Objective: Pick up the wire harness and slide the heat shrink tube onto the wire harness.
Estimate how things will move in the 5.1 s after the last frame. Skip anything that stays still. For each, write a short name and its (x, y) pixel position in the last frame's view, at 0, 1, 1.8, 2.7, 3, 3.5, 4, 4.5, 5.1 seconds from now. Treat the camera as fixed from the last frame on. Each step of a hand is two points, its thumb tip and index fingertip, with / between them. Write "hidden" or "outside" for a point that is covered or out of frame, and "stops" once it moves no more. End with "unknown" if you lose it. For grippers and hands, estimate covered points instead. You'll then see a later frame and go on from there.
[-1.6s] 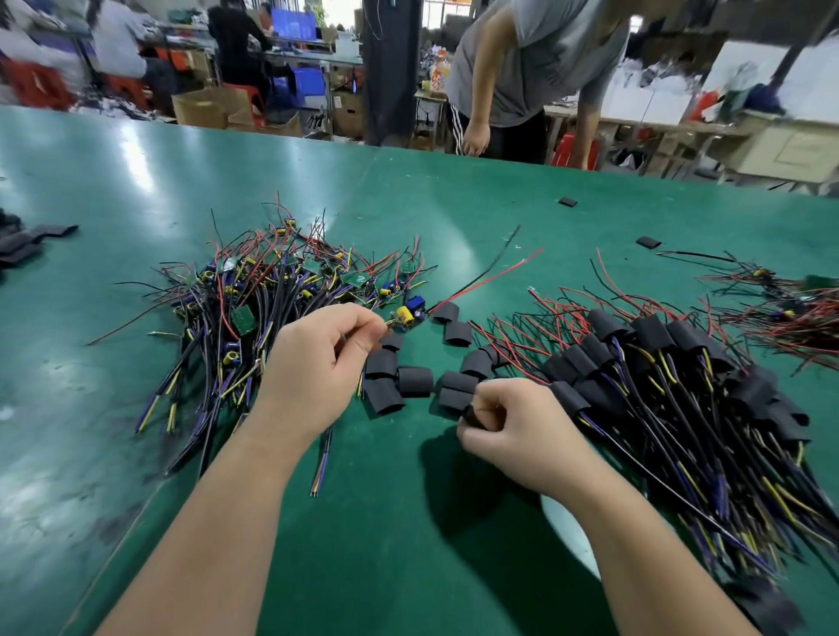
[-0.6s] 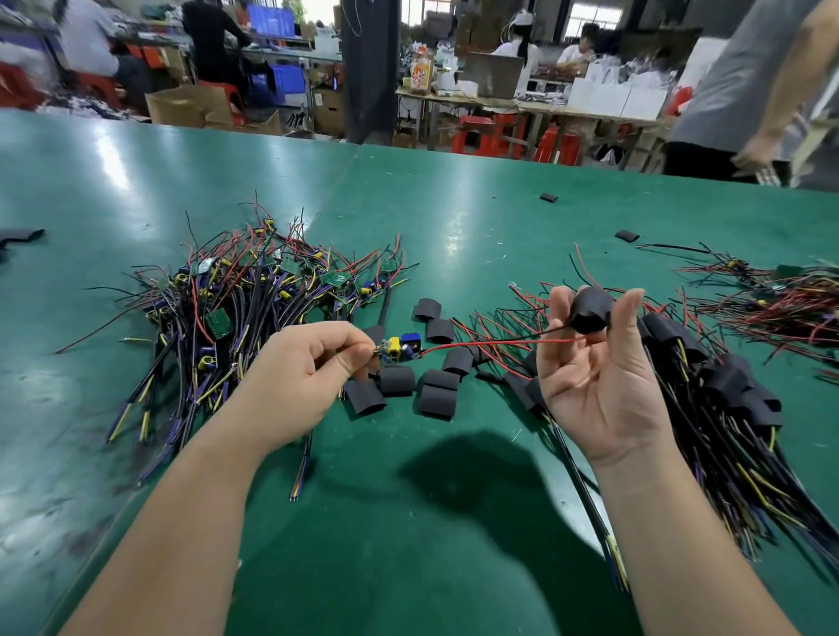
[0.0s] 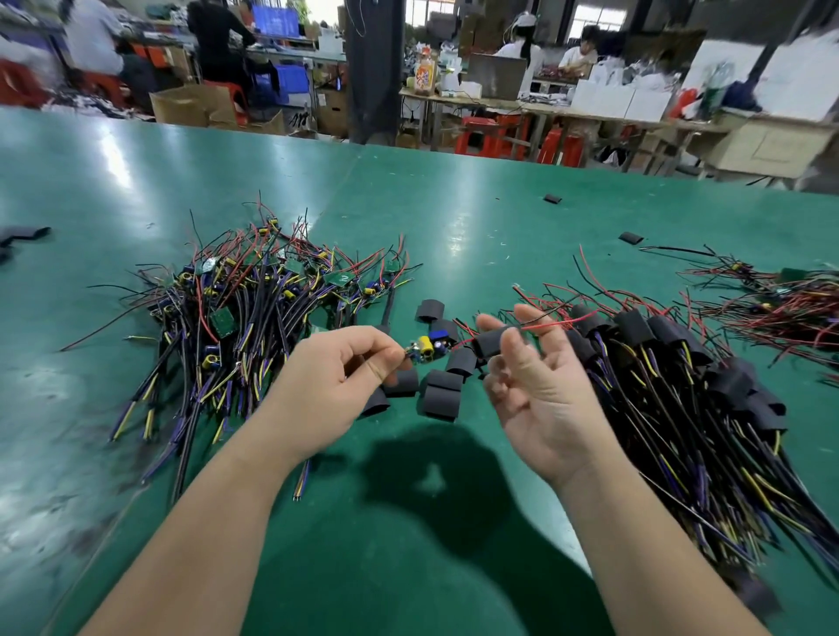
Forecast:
wire harness with small circuit board: (429, 345) (449, 362) (451, 373) (453, 367) (451, 366) (439, 353) (450, 362) (443, 362) (452, 359)
black heat shrink tube: (490, 344) (483, 348) (480, 357) (474, 358) (475, 351) (463, 346) (475, 352) (467, 351) (458, 356)
left hand: (398, 349)/(404, 373) (426, 372)/(425, 390) (426, 381)/(429, 403) (436, 366)/(432, 390) (440, 365)/(431, 389) (426, 353)/(427, 374) (433, 361)/(432, 378) (430, 357)/(425, 380) (430, 356)/(426, 386)
right hand: (503, 340)/(515, 315) (500, 339)/(484, 329) (524, 344)/(475, 321) (480, 344)/(462, 350) (469, 348)/(463, 321) (489, 333)/(454, 306) (477, 361)/(466, 337) (497, 329)/(451, 322) (454, 370)/(442, 336)

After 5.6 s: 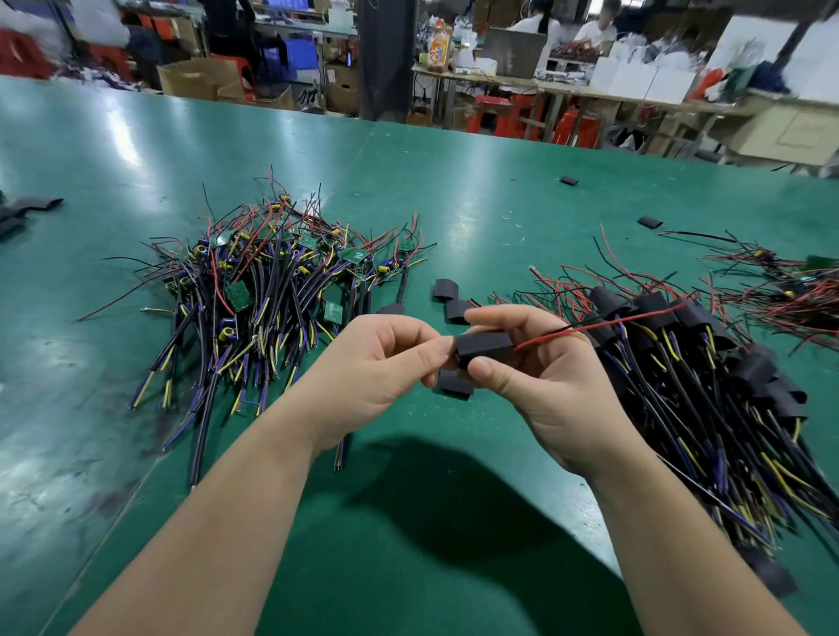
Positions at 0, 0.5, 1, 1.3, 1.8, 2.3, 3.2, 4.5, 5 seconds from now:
wire harness with small circuit board: (478, 348) (467, 356) (461, 347) (468, 347) (479, 332) (494, 342) (481, 327) (469, 336) (473, 341)
black heat shrink tube: (484, 348) (471, 355) (465, 346) (473, 344) (495, 331) (511, 339) (494, 324) (474, 335) (478, 340)
left hand: (451, 341)/(444, 375) (443, 349)/(461, 352) (441, 350)/(448, 340) (450, 349)/(453, 337) (445, 329)/(445, 333) (465, 344)/(472, 340) (450, 329)/(449, 323) (448, 338)/(446, 330) (451, 347)/(450, 346)
right hand: (467, 369)/(468, 324) (459, 375)/(453, 335) (482, 343)/(472, 322) (478, 348)/(481, 342) (472, 370)/(480, 314) (495, 350)/(486, 329) (496, 331)/(496, 296) (476, 358)/(480, 316) (473, 352)/(473, 313)

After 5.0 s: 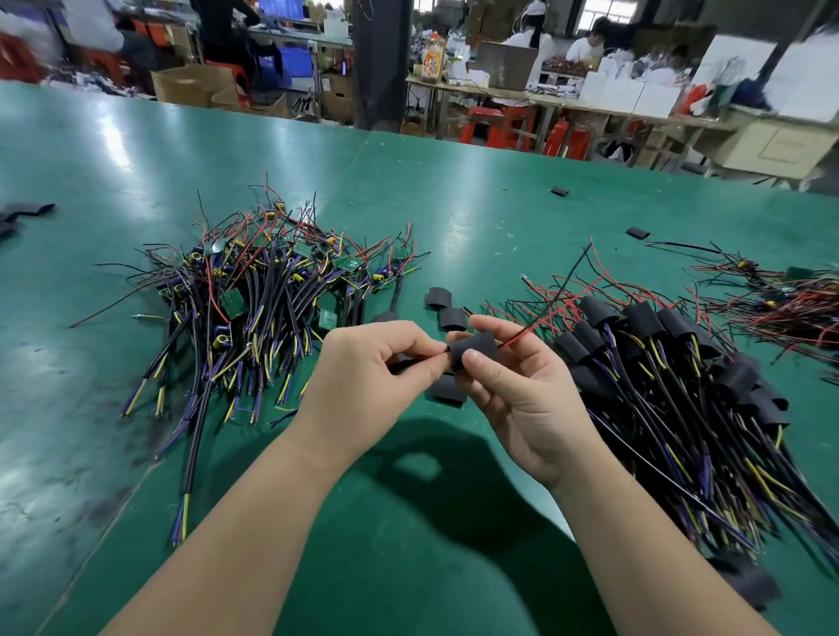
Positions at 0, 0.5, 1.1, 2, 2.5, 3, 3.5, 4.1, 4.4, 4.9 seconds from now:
wire harness with small circuit board: (468, 350) (593, 291) hidden hidden hidden hidden hidden hidden hidden hidden
black heat shrink tube: (473, 349) (591, 286) hidden hidden hidden hidden hidden hidden hidden hidden
wire harness with small circuit board: hidden hidden hidden (365, 251) (483, 347) (452, 360) (407, 341) (349, 301) (350, 300) (378, 296)
black heat shrink tube: hidden (414, 360) (414, 360) (414, 360) (414, 360) (414, 360) (414, 360) (403, 363) (396, 358) (559, 292)
left hand: (447, 356)/(445, 355) (359, 298)/(373, 312) (360, 341)/(323, 360) (362, 288)/(361, 321) (398, 330)/(410, 344) (426, 342)/(438, 323) (395, 340)/(406, 328) (334, 298)/(330, 287) (335, 299)/(334, 287) (361, 296)/(375, 280)
right hand: (468, 361)/(467, 322) (596, 284)/(599, 272) (551, 350)/(549, 358) (480, 373)/(480, 384) (520, 336)/(514, 308) (462, 375)/(459, 364) (532, 331)/(534, 319) (409, 374)/(412, 359) (399, 377)/(388, 340) (580, 299)/(556, 296)

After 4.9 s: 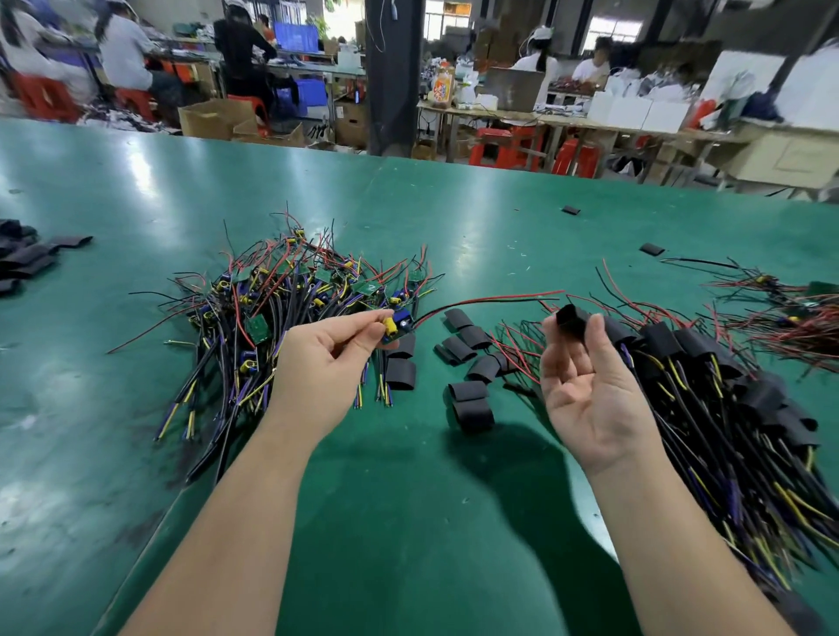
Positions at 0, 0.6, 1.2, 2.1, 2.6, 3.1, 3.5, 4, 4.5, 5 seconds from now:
wire harness with small circuit board: (396, 321) (410, 336) (450, 355) (457, 368) (454, 357) (463, 355) (455, 354) (468, 363) (465, 352) (459, 351)
black heat shrink tube: (574, 321) (588, 316) (523, 339) (481, 367) (476, 359) (480, 360) (471, 362) (482, 360) (478, 357) (466, 354)
left hand: (380, 322)/(393, 307) (399, 332)/(411, 321) (439, 359)/(440, 330) (451, 374)/(449, 365) (443, 359)/(440, 354) (439, 357)/(451, 354) (431, 357)/(440, 350) (451, 372)/(456, 364) (460, 363)/(439, 327) (452, 364)/(456, 358)
right hand: (595, 322)/(571, 318) (606, 313)/(582, 312) (524, 339)/(510, 332) (494, 361)/(490, 354) (485, 356)/(478, 347) (498, 344)/(490, 356) (490, 347)/(482, 356) (501, 345)/(484, 333) (502, 349)/(492, 337) (505, 346)/(482, 329)

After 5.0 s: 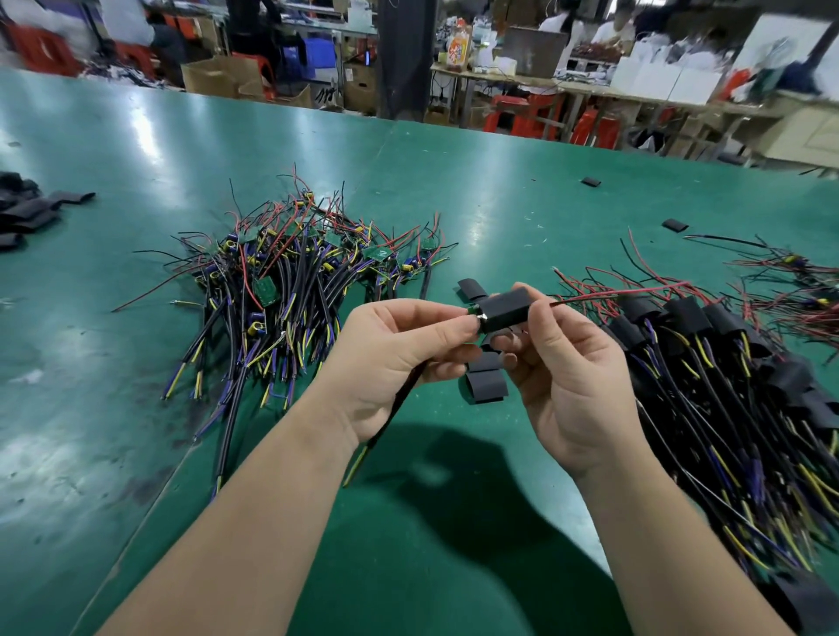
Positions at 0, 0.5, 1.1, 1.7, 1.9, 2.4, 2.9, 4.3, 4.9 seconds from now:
wire harness with small circuit board: (481, 316) (490, 329) (494, 321) (498, 328) (501, 333) (486, 321) (484, 319) hidden hidden
black heat shrink tube: (505, 309) (518, 329) (522, 315) (525, 331) (528, 337) (514, 321) (492, 318) hidden hidden
left hand: (474, 329)/(478, 324) (475, 338)/(483, 341) (484, 331)/(483, 328) (496, 345)/(487, 338) (494, 348)/(488, 341) (481, 333)/(476, 327) (471, 323)/(455, 334) (380, 299)/(391, 331) (431, 355)/(457, 361)
right hand: (531, 313)/(506, 295) (486, 355)/(494, 297) (551, 309)/(519, 283) (478, 368)/(502, 300) (487, 359)/(504, 323) (519, 316)/(512, 286) (492, 335)/(495, 296) (525, 390)/(526, 373) (518, 331)/(511, 309)

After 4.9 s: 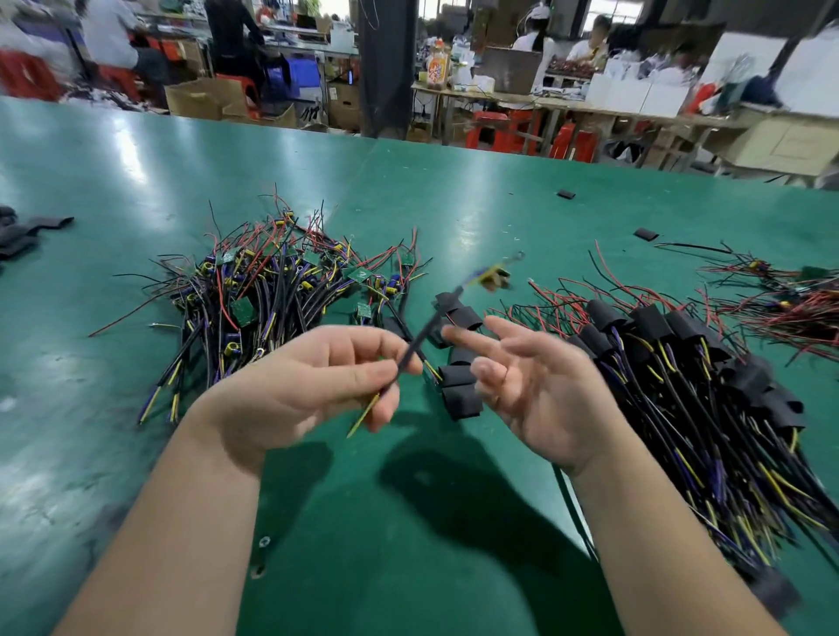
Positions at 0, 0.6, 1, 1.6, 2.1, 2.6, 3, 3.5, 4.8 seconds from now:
wire harness with small circuit board: (492, 278) (453, 350) (466, 353) (433, 353) (397, 329) (385, 327) (379, 328) (359, 290) (361, 291)
black heat shrink tube: (461, 401) (461, 401) (461, 401) (461, 401) (468, 415) (459, 427) (441, 435) (474, 412) (467, 395)
left hand: (397, 369)/(421, 373) (432, 366)/(445, 354) (442, 355)/(451, 347) (419, 363)/(416, 378) (378, 332)/(385, 352) (373, 327)/(375, 350) (364, 327)/(369, 351) (336, 301)/(343, 325) (336, 305)/(348, 328)
right hand: (482, 342)/(479, 321) (460, 342)/(464, 334) (473, 339)/(478, 340) (455, 354)/(450, 346) (446, 416)/(447, 379) (439, 438)/(446, 410) (426, 441)/(429, 403) (453, 415)/(433, 403) (432, 402)/(450, 396)

